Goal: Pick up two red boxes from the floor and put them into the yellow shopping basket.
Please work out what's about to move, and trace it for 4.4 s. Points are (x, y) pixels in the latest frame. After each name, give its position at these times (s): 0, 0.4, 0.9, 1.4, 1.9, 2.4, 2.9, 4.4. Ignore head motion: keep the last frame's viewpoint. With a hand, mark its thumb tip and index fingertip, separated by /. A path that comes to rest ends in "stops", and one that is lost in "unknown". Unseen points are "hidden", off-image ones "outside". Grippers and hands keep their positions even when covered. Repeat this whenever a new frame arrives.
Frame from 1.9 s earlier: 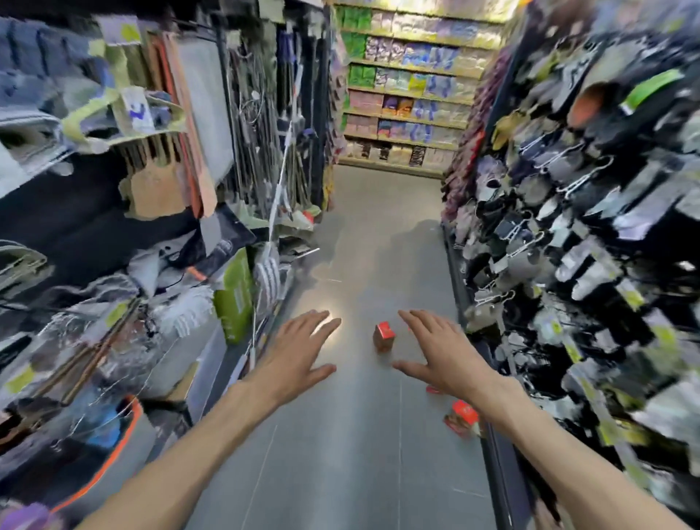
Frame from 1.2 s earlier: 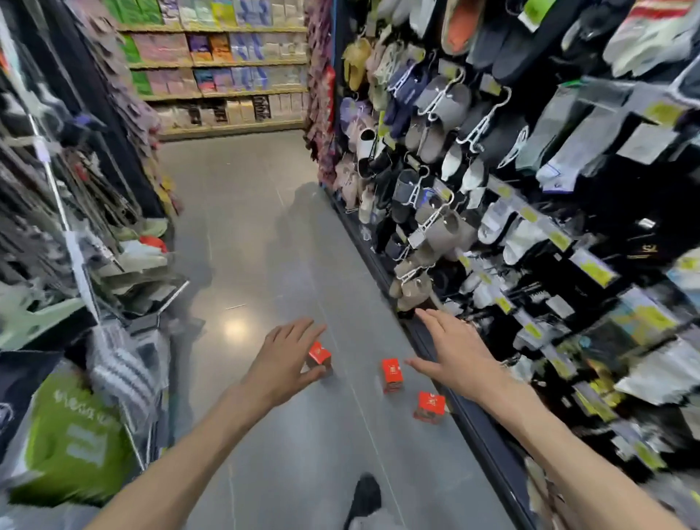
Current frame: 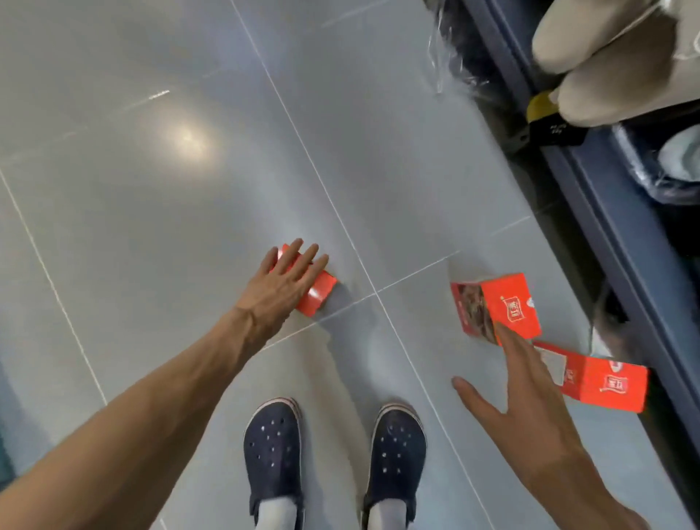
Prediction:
red box: (311, 286) (303, 300) (288, 306) outside hidden hidden hidden hidden
red box: (498, 308) (498, 308) (489, 304) (693, 11) hidden hidden hidden hidden
left hand: (282, 304)/(321, 255) (278, 322)/(299, 269) (285, 337)/(271, 281) unknown
right hand: (457, 380)/(501, 316) (473, 352)/(529, 298) (478, 324)/(528, 289) unknown

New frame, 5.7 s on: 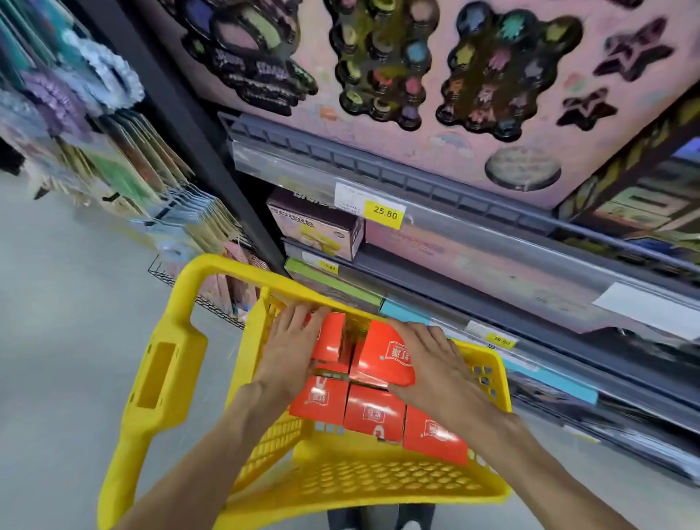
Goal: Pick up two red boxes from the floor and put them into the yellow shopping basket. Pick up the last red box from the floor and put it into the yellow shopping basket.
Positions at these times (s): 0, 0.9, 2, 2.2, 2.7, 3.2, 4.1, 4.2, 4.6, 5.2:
red box: (328, 341) (308, 339) hidden hidden hidden hidden hidden hidden hidden hidden
red box: (384, 355) (363, 349) hidden hidden hidden hidden hidden hidden hidden hidden
right hand: (385, 387)/(390, 314) (363, 385)/(373, 310) unknown

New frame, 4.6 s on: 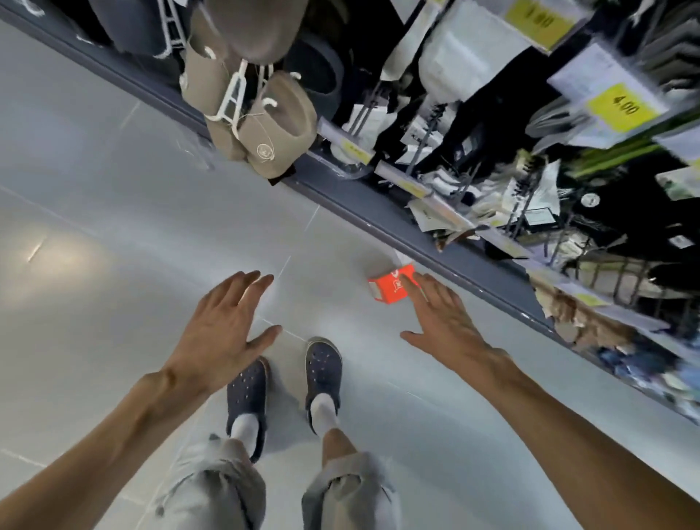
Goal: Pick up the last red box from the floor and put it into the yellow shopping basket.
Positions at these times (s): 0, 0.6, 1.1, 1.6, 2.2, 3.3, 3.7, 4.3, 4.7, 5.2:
red box: (393, 284) (393, 284) (391, 292) (565, 390) hidden hidden hidden hidden outside outside
left hand: (279, 328)/(268, 276) (307, 299)/(309, 268) (314, 292)/(320, 265) (497, 335)/(512, 272) unknown
right hand: (401, 333)/(406, 275) (407, 309)/(394, 270) (401, 310)/(409, 277) (578, 445)/(643, 401) unknown

